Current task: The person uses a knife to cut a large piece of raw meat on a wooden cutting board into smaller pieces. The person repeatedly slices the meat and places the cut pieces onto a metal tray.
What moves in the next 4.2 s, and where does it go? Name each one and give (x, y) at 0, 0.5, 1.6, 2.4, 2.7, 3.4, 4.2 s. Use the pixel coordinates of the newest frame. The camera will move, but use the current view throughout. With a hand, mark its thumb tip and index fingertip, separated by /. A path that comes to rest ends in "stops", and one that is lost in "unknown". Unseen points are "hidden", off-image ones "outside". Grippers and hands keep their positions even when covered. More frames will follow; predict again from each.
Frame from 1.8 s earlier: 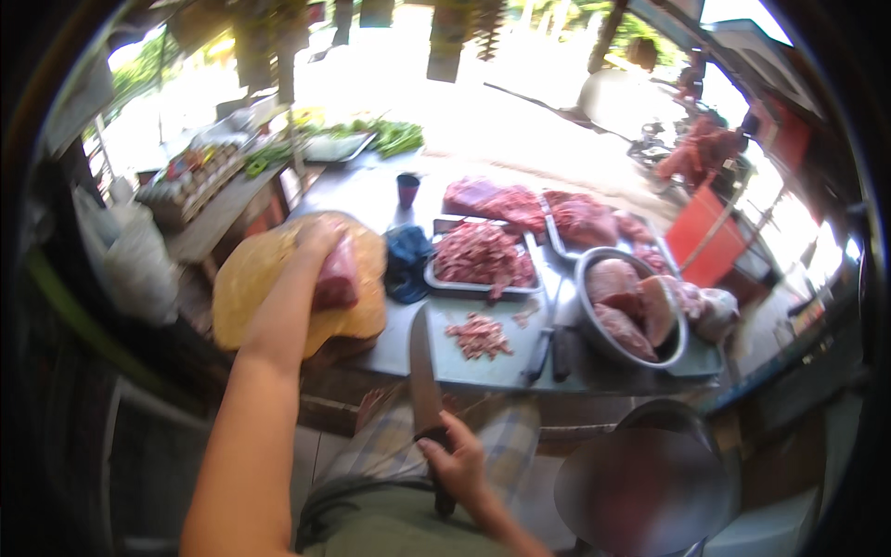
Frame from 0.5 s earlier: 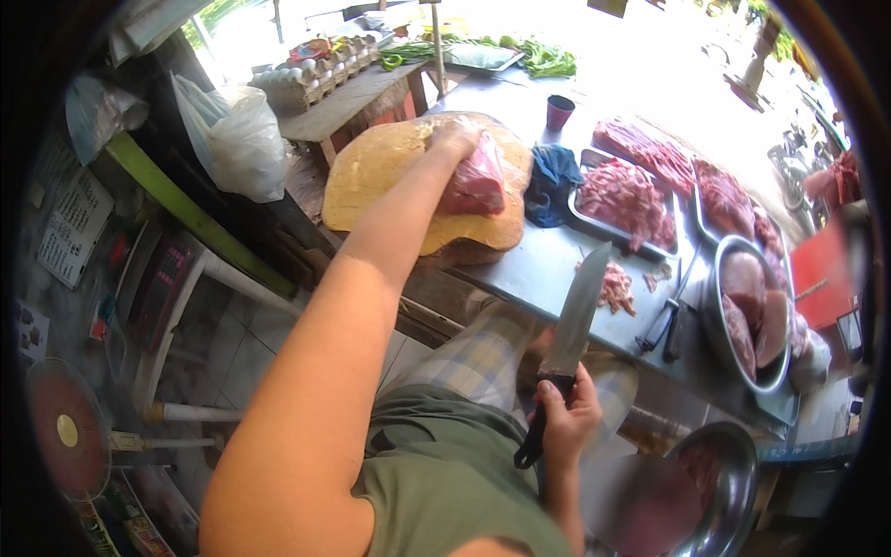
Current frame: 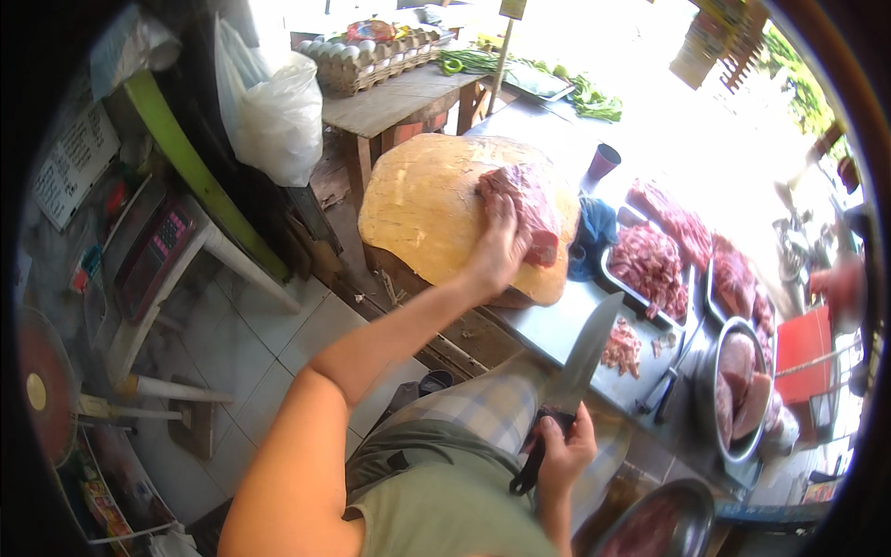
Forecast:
large knife with black handle: (572, 383) (573, 344) (552, 325) (623, 354) (652, 394) (607, 313) (542, 215)
left hand: (527, 231)/(501, 197) (521, 188)/(498, 168) (504, 184)/(493, 172) (557, 215)/(563, 189) (590, 266)/(596, 235) (529, 252)/(533, 228) (528, 240)/(520, 225)
right hand: (546, 417)/(567, 393) (554, 381)/(569, 357) (527, 371)/(544, 351) (595, 385)/(621, 363) (628, 414)/(649, 400) (592, 351)/(625, 318) (537, 270)/(555, 225)

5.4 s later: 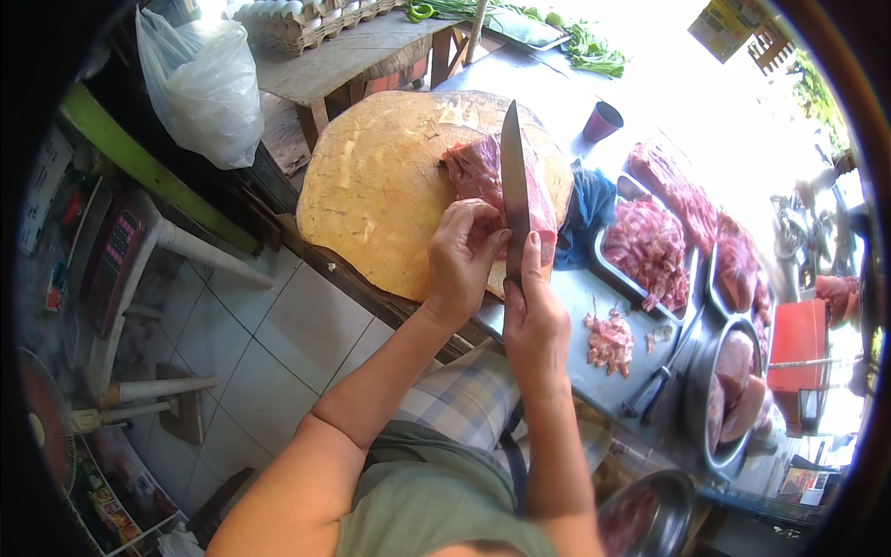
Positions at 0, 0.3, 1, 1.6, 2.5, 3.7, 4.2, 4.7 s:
large knife with black handle: (517, 212) (513, 219) (508, 306) (503, 175) (500, 236) (505, 183) (501, 185) (486, 170)
large chunk of raw meat: (497, 189) (499, 188) (506, 194) (487, 182) (511, 194) (500, 192) (495, 199) (491, 207)
left hand: (503, 231)/(495, 214) (501, 232)/(493, 215) (473, 211)/(472, 192) (486, 196)/(477, 175) (476, 194)/(469, 182) (465, 193)/(465, 184) (465, 196)/(468, 184) (463, 185)/(461, 175)
right hand: (514, 289)/(532, 235) (509, 301)/(529, 245) (513, 375)/(528, 326) (509, 229)/(522, 178) (512, 297)/(517, 236) (522, 226)/(522, 178) (523, 228)/(518, 179) (504, 204)/(496, 171)

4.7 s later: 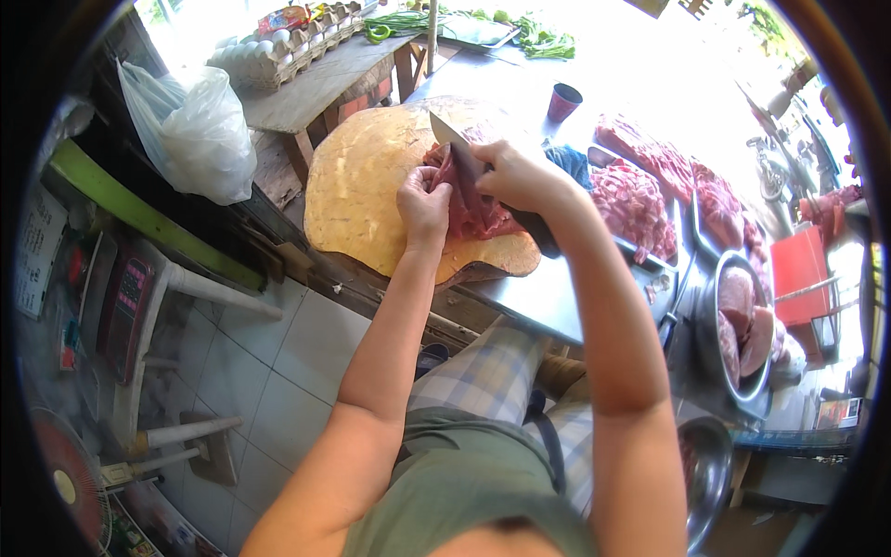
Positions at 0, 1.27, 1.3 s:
large knife with black handle: (465, 160) (465, 185) (466, 190)
large chunk of raw meat: (476, 195) (484, 176) (485, 178)
right hand: (486, 186)/(474, 161) (477, 220)/(476, 205) (479, 226)/(480, 207)

